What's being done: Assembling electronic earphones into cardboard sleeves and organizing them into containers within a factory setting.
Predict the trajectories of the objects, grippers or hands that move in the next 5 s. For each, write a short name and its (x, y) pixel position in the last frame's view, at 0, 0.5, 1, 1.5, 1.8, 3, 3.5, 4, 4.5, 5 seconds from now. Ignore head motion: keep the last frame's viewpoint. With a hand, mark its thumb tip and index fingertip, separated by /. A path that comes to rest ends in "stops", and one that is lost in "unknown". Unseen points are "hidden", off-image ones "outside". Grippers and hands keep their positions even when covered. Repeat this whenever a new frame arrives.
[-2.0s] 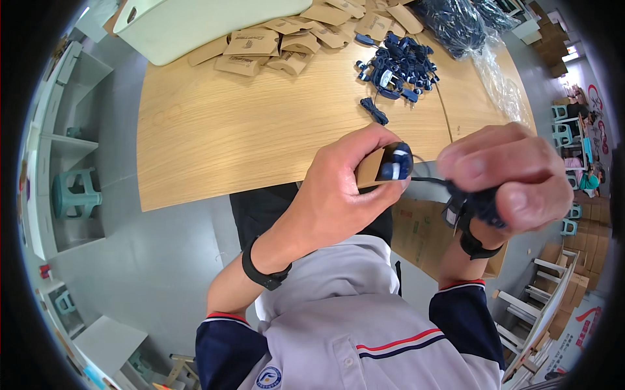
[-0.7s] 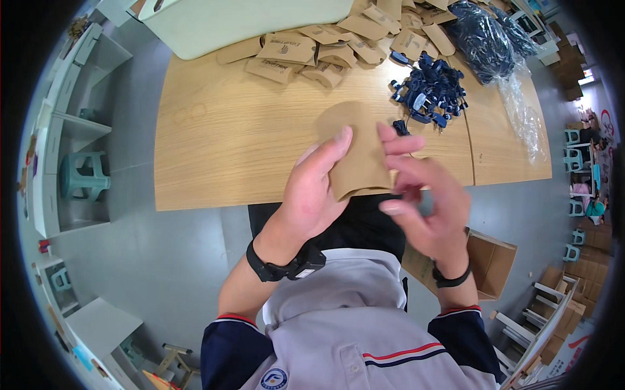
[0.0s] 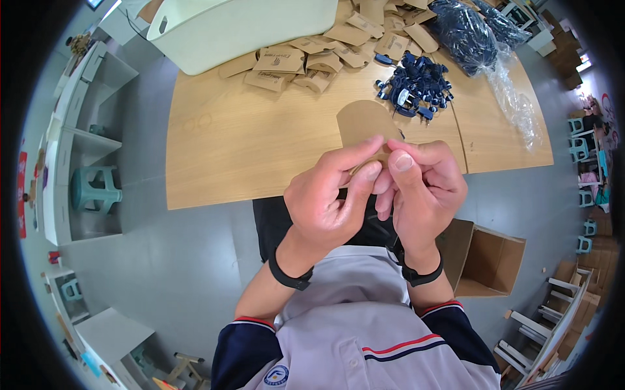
brown cardboard sleeve: (369, 132) (371, 171) (357, 199) (363, 203) (376, 181) (358, 147) (385, 241) (402, 227) outside outside
left hand: (371, 163)/(375, 143) (346, 214)/(358, 195) (355, 188)/(343, 193) (379, 210)/(355, 144) (370, 203)/(381, 186) (349, 159)/(356, 147) (385, 231)/(403, 221) (393, 258)/(415, 201) outside (362, 120)/(357, 71)
right hand: (396, 154)/(393, 145) (388, 154)/(354, 153) (340, 204)/(344, 174) (354, 215)/(353, 189) (368, 184)/(366, 152) (373, 181)/(376, 164) (382, 266)/(382, 243) (445, 251)/(387, 234) (422, 113)/(425, 102) (407, 113)/(419, 113)

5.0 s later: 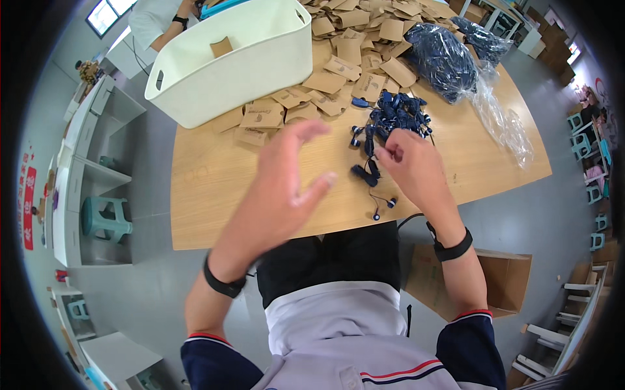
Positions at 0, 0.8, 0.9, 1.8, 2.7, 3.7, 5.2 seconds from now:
brown cardboard sleeve: (250, 137) (250, 137) (250, 137) (250, 137) (250, 164) (317, 239) (341, 186)
navy blue bundled earphones: (372, 151) (383, 165) (369, 184) (385, 185) (406, 186) (328, 238) hidden
left hand: (326, 176)/(319, 130) (361, 161)/(349, 150) (349, 149)/(341, 142) (362, 196)/(371, 169) (251, 179)/(248, 163) (345, 250)/(355, 234) (338, 212)/(333, 181)
right hand: (382, 156)/(394, 154) (389, 177)/(393, 156) (370, 189)/(373, 171) (389, 180)/(381, 171) (420, 181)/(420, 160) (345, 241)/(325, 224) (353, 217)/(357, 201)

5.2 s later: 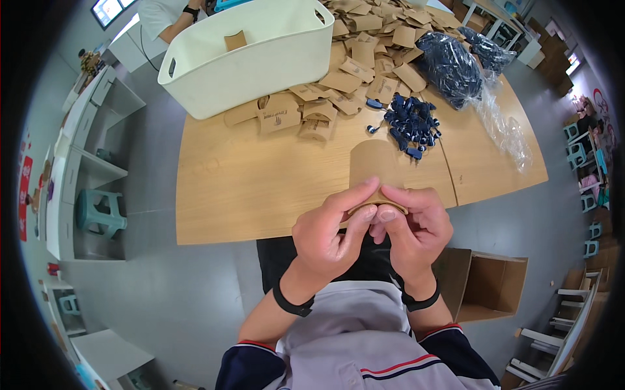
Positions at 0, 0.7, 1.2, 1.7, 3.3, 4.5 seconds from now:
brown cardboard sleeve: (376, 175) (380, 191) (366, 216) (385, 250) (387, 177) (394, 260)
left hand: (367, 202)/(363, 171) (367, 230)/(380, 217) (354, 230)/(343, 230) (368, 257)/(375, 201) (326, 191)/(329, 182) (380, 271)/(396, 232)
right hand: (381, 207)/(386, 192) (392, 172)/(352, 182) (354, 240)/(343, 243) (342, 269)/(340, 239) (351, 211)/(360, 191) (404, 297)/(377, 276)

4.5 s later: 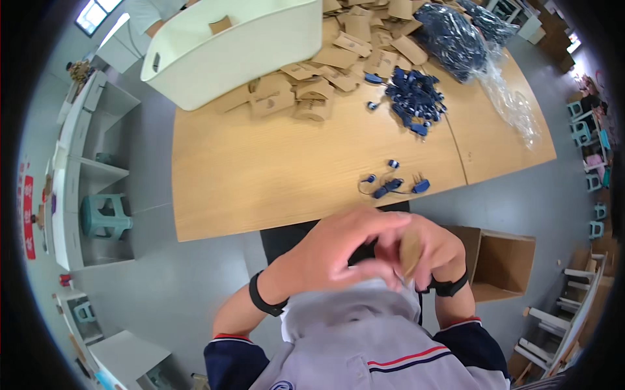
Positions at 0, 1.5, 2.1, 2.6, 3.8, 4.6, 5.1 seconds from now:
brown cardboard sleeve: (271, 98) (271, 98) (271, 96) (329, 168) (363, 224) (323, 176) (359, 156)
navy blue bundled earphones: (388, 187) (428, 174) (423, 157) (480, 140) (380, 215) hidden hidden
left hand: (394, 262)/(410, 221) (399, 186)/(399, 164) (272, 108)/(269, 82) (347, 172)/(357, 146) (403, 233)/(410, 204) (361, 200)/(375, 191) (365, 184)/(353, 147)
right hand: (420, 289)/(390, 266) (445, 177)/(463, 154) (421, 161)/(418, 146) (499, 134)/(513, 111) (400, 218)/(389, 208) (380, 214)/(378, 184) (381, 195)/(388, 173)

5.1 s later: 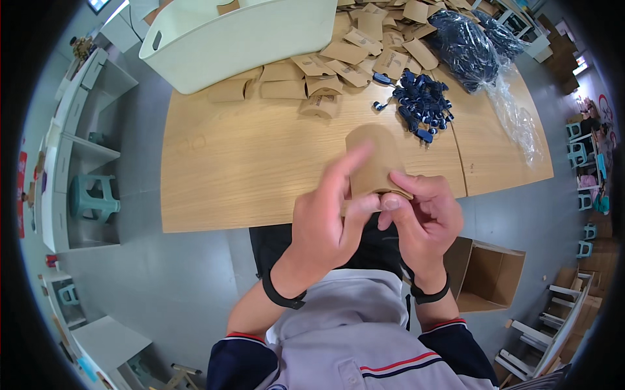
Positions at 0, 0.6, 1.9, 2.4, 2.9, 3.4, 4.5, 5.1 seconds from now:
brown cardboard sleeve: (375, 161) (395, 195) (381, 207) (392, 201) (360, 195) (371, 166) (418, 244) outside
left hand: (368, 188)/(360, 148) (376, 221)/(394, 214) (369, 245)/(354, 189) (348, 214)/(358, 217) (347, 200)/(344, 178) (348, 184)/(355, 170) (385, 271)/(404, 217) outside
right hand: (384, 200)/(393, 178) (399, 183)/(365, 169) (352, 236)/(347, 206) (372, 209)/(366, 171) (377, 225)/(370, 201) (363, 193)/(373, 181) (412, 283)/(373, 261) (415, 148)/(423, 131)

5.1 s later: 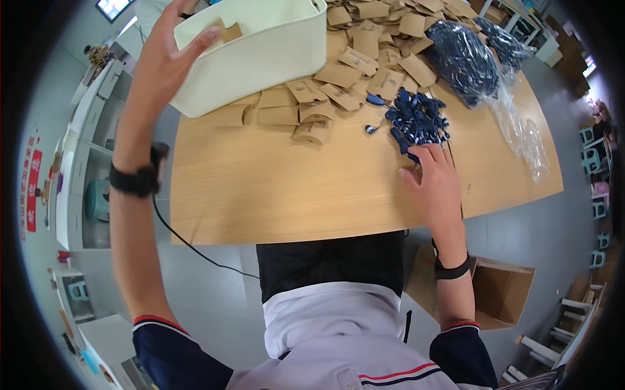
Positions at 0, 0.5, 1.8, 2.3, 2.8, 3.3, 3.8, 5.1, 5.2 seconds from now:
brown cardboard sleeve: (311, 134) (311, 134) hidden (312, 144) (365, 239) (352, 252) (353, 239) (374, 222) (375, 223)
navy blue bundled earphones: (406, 146) (412, 147) (429, 183) (447, 194) (397, 274) (355, 245) hidden hidden hidden
left hand: (215, 26)/outside (123, 367)/(127, 325) (344, 163)/(341, 135) (297, 172)/(299, 154) (385, 248)/(386, 221) (378, 265)/(390, 245) (361, 247)/(373, 233) (358, 262)/(365, 256) (350, 268)/(357, 259)
right hand: (408, 170)/(416, 153) (419, 162)/(423, 152) (432, 184)/(432, 169) (446, 196)/(461, 177) (426, 272)/(428, 243) (374, 259)/(359, 237) (364, 242)/(351, 227) (376, 219)/(348, 205) (379, 214)/(355, 202)

